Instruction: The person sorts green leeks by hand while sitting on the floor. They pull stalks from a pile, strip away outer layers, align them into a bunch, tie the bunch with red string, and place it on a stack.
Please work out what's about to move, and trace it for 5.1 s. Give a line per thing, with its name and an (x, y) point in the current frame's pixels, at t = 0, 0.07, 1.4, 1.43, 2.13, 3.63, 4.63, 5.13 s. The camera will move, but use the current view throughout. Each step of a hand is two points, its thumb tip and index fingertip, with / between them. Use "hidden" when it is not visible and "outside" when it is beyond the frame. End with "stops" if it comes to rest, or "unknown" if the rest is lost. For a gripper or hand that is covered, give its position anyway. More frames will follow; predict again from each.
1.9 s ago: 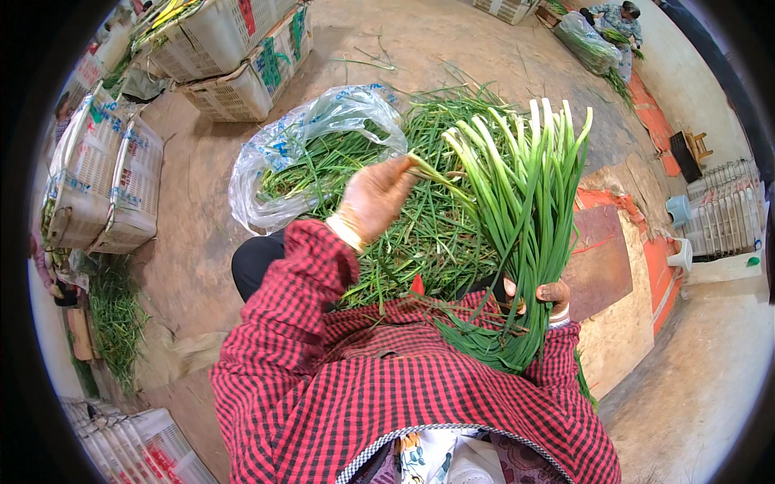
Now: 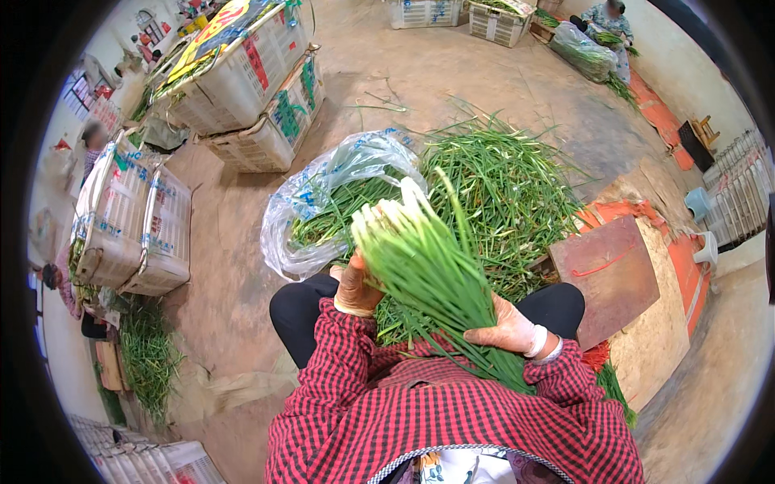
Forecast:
bunch of trimmed green leeks: (434, 278) (433, 280) (438, 310) (437, 311) (451, 309) (405, 299) (336, 276) (348, 288)
left hand: (351, 258)/(386, 217) (348, 264)/(385, 225) (375, 244)/(410, 200) (378, 246)/(413, 201) (406, 235)/(449, 224) (307, 257)/(319, 245) (247, 267)/(243, 250) (211, 320)/(201, 302)
right hand: (464, 340)/(457, 287) (465, 337)/(458, 287) (456, 263)/(451, 255) (459, 257)/(454, 248) (410, 232)/(406, 205) (469, 253)/(457, 242) (476, 240)/(478, 216) (479, 283)/(484, 269)

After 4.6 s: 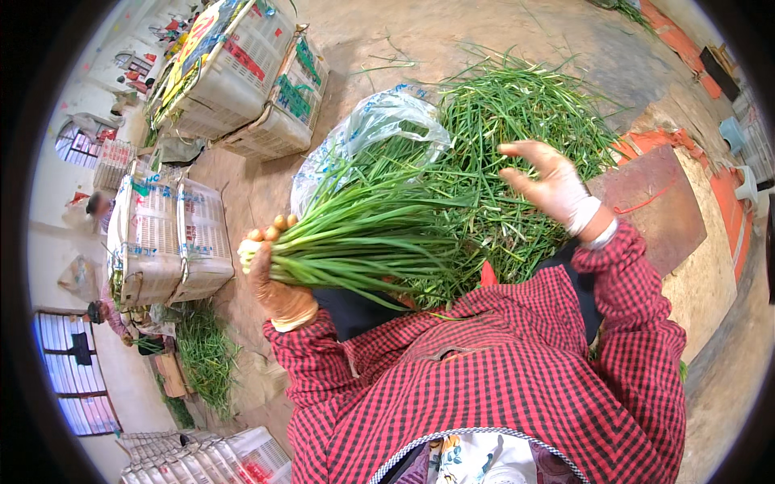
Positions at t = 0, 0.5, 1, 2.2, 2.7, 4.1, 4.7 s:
bunch of trimmed green leeks: (357, 240) (370, 250) (378, 260) (377, 225) (473, 179) (344, 229) (332, 256)
left hand: (264, 248)/(258, 232) (234, 307)/(222, 292) (233, 326)/(222, 314) (289, 241)/(261, 224) (492, 210)/(429, 118) (238, 277)/(239, 269) (251, 296)/(252, 289)
right hand: (506, 181)/(505, 154) (520, 228)/(525, 212) (486, 202)/(483, 209) (490, 219)/(499, 139) (448, 220)/(437, 147) (392, 301)/(379, 267) (377, 329)/(381, 304)

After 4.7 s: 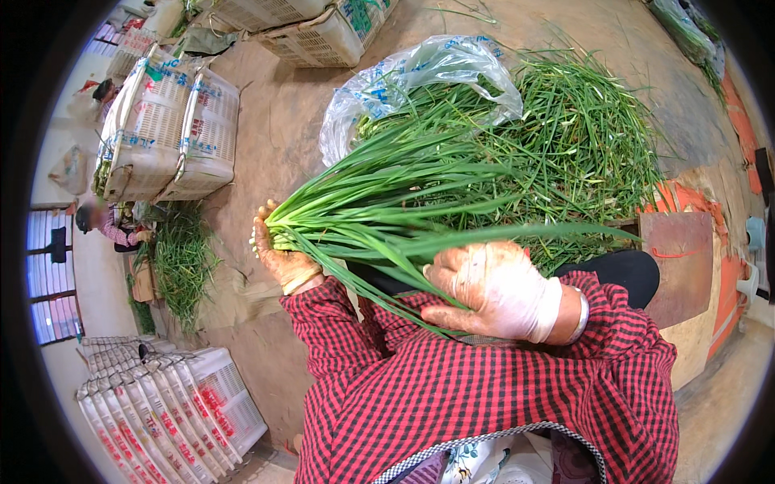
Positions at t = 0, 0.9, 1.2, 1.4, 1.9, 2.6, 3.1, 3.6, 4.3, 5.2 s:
bunch of trimmed green leeks: (381, 200) (379, 213) (379, 205) (384, 210) (383, 210) (367, 216) (280, 191) (364, 128) (399, 126) (498, 162)
left hand: (255, 223)/(259, 214) (263, 223)/(254, 216) (281, 210)/(273, 199) (284, 209)/(277, 197) (238, 231)/(240, 219) (235, 242)/(236, 228) (164, 221)/(159, 200) (317, 93)/(304, 83) (394, 108)/(388, 99) (527, 139)/(520, 118)
right hand: (432, 310)/(441, 279) (459, 159)/(455, 136) (394, 242)/(382, 234) (408, 238)/(405, 231) (585, 211)/(588, 198) (396, 314)/(383, 268) (488, 214)/(487, 211) (446, 189)/(453, 178) (448, 163)/(447, 167) (516, 172)/(525, 168)

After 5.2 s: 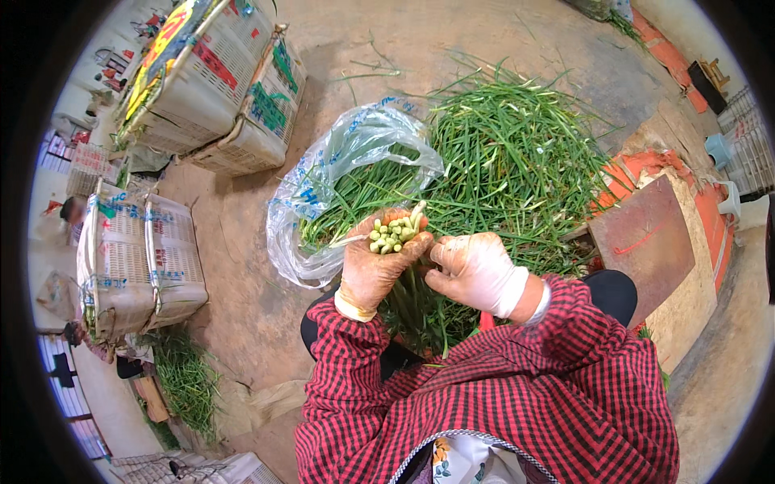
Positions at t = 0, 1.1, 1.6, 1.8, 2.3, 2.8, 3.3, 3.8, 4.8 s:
bunch of trimmed green leeks: (406, 272) (731, 248) (638, 244) (632, 242) (638, 250) stops
left hand: (425, 242)/(414, 218) (736, 201)/(731, 182) (614, 152)/(620, 161) (545, 131)/(556, 143) (520, 245)/(517, 249) (575, 217)/(572, 213) (615, 229)/(615, 220) (621, 209)/(614, 204) (535, 132)/(527, 133)
right hand: (427, 272)/(438, 260) (701, 257)/(743, 213) (626, 239)/(645, 213) (622, 239)/(640, 214) (626, 236)/(647, 212) (637, 241)/(651, 225) (642, 243)/(651, 229) (640, 242)/(650, 229) (625, 247)/(649, 224)

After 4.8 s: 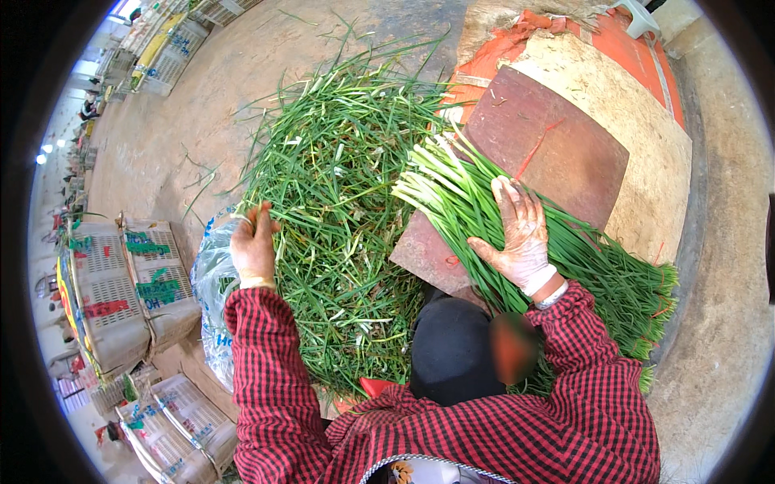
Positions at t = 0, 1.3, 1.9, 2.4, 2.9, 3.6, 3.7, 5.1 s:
bunch of untrimmed green leeks: hidden hidden (213, 323) (230, 322) (242, 341) (240, 329) (239, 330) (205, 336)
clear plastic bag with blue print: (220, 296) (220, 296) (227, 329) (241, 325) (250, 312) (236, 330) (237, 330) (223, 347)
left hand: (271, 208)/(273, 208) (263, 400)/(268, 387) (220, 381)/(215, 383) (225, 381)/(223, 377) (256, 365)/(257, 367) (238, 371)/(238, 370) (238, 372)/(239, 370) (222, 377)/(221, 373)
right hand: (476, 237)/(499, 179) (275, 322)/(271, 308) (181, 294)/(182, 282) (252, 345)/(230, 333) (246, 338)/(239, 330) (245, 329)/(234, 322) (244, 328)/(232, 324) (216, 340)/(204, 329)

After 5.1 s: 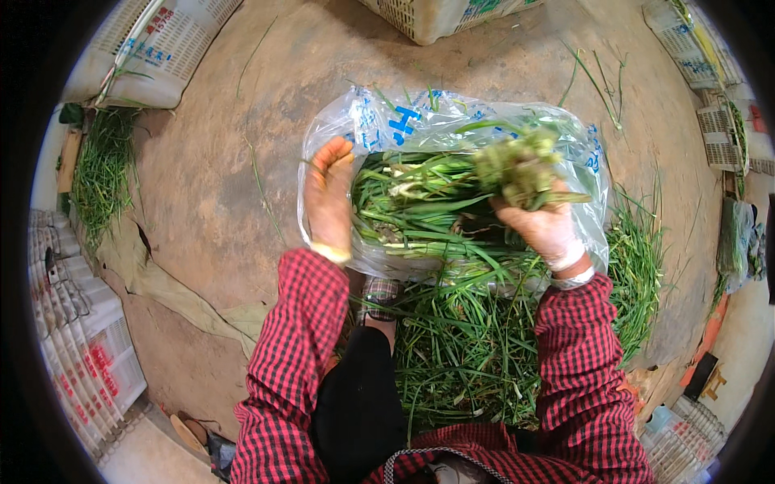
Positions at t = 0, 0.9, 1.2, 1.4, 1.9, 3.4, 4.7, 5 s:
bunch of untrimmed green leeks: (515, 181) (619, 465) hidden outside outside outside outside outside
clear plastic bag with blue print: (451, 188) (473, 206) stops
left hand: (350, 160)/(347, 140) (540, 367)/(537, 261) unknown
right hand: (494, 204)/(506, 154) (668, 475)/(697, 427) unknown

